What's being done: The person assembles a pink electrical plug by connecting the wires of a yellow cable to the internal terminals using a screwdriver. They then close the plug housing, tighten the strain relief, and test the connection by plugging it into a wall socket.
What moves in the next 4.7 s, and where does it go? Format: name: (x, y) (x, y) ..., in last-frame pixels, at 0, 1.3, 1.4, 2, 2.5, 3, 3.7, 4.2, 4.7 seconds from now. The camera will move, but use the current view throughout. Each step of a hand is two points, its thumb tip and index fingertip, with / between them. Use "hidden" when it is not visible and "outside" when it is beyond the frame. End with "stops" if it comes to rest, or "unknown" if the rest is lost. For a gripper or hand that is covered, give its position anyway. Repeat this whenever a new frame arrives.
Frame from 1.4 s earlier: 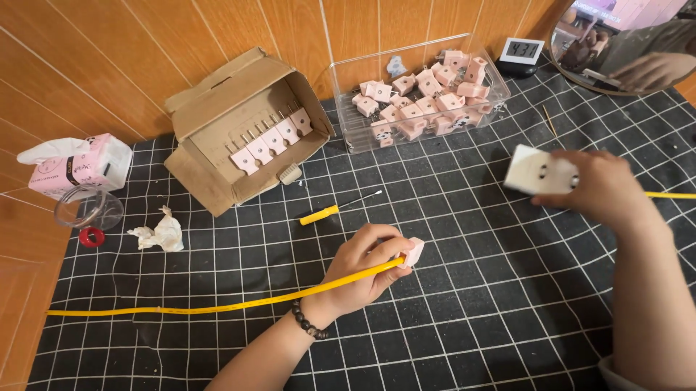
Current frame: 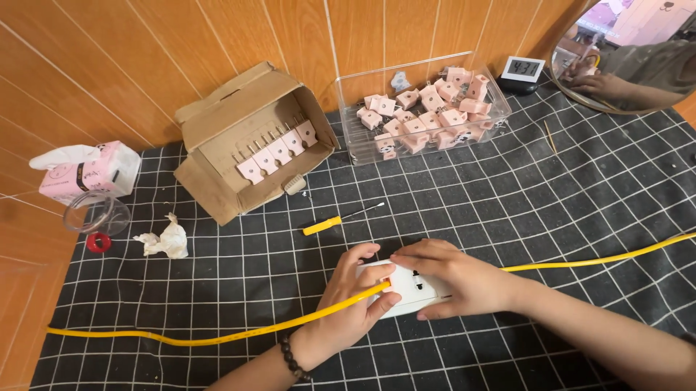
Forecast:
white double socket box: (411, 287) (407, 274) stops
left hand: (395, 296)/(392, 268) (392, 304)/(379, 237) (392, 303)/(384, 247) (393, 303)/(384, 241) (393, 302)/(377, 235) (392, 303)/(386, 247) stops
right hand: (421, 321)/(393, 260) (422, 310)/(402, 248) (423, 310)/(403, 248) (425, 312)/(408, 239) (426, 311)/(413, 233) (423, 310)/(401, 250) stops

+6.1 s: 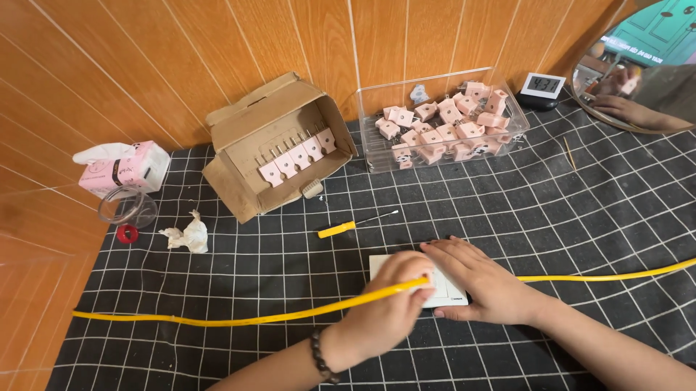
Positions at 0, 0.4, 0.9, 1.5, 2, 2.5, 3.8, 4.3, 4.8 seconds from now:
left hand: (429, 288)/(431, 268) (434, 288)/(436, 256) (405, 302)/(396, 247) (405, 298)/(399, 248) (403, 298)/(397, 244) stops

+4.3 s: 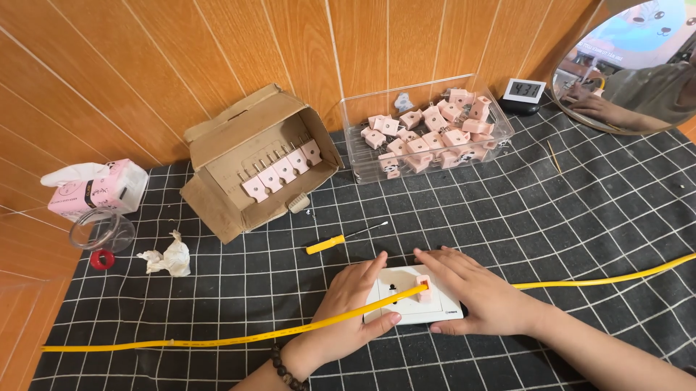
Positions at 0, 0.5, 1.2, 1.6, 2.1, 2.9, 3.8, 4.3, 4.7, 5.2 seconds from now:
left hand: (398, 316)/(385, 256) (399, 317)/(385, 256) (398, 314)/(393, 262) (398, 315)/(393, 261) (397, 316)/(388, 259) (397, 317)/(387, 259) (398, 315)/(393, 262) (397, 315)/(394, 269) stops
right hand: (430, 333)/(416, 253) (431, 333)/(419, 252) (430, 333)/(411, 266) stops

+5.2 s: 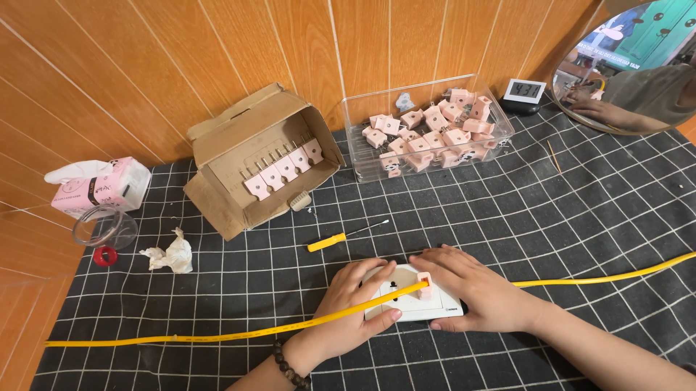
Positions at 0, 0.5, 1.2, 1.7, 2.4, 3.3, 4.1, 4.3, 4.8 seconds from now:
pink plug with yellow cable: (423, 286) (423, 286) (423, 286) (423, 286) (423, 286) (423, 286) (423, 302) (420, 305) (404, 279)
white double socket box: (412, 292) (412, 292) (413, 293) (413, 292) (413, 292) (412, 293) (409, 300) (409, 299) (538, 212)
left hand: (398, 311)/(396, 265) (397, 313)/(390, 257) (398, 310)/(395, 259) (398, 311)/(395, 260) (398, 311)/(397, 264) (398, 311)/(396, 268) (419, 357)/(439, 320) (421, 357)/(432, 317) (411, 335)/(401, 282)
right hand: (430, 329)/(413, 261) (431, 328)/(414, 256) (430, 329)/(410, 264) (430, 329)/(411, 264) (430, 329)/(410, 264) (430, 329)/(414, 257) (423, 332)/(412, 269) (426, 333)/(414, 274) (511, 223)/(543, 186)

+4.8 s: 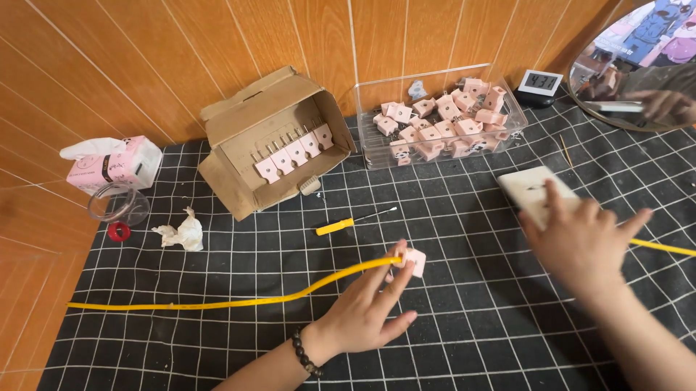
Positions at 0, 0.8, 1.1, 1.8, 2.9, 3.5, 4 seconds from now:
pink plug with yellow cable: (413, 262) (431, 252) (434, 238) (439, 240) (437, 234) (435, 238) (432, 242)
white double socket box: (547, 203) (578, 202) stops
yellow-handled screwdriver: (351, 222) (351, 222) (352, 220) (382, 256) (380, 257) (374, 247) (372, 258)
left hand: (417, 315)/(410, 264) (419, 328)/(430, 303) (339, 236)/(347, 213) (375, 267)/(378, 248) (374, 262)/(378, 250) (362, 250)/(374, 240) (355, 251)/(367, 252)
right hand: (519, 213)/(554, 177) (440, 237)/(428, 244) (444, 218)/(425, 224) (450, 236)/(431, 221) (442, 247)/(440, 216) (442, 248)/(442, 220) (436, 251)/(434, 224)

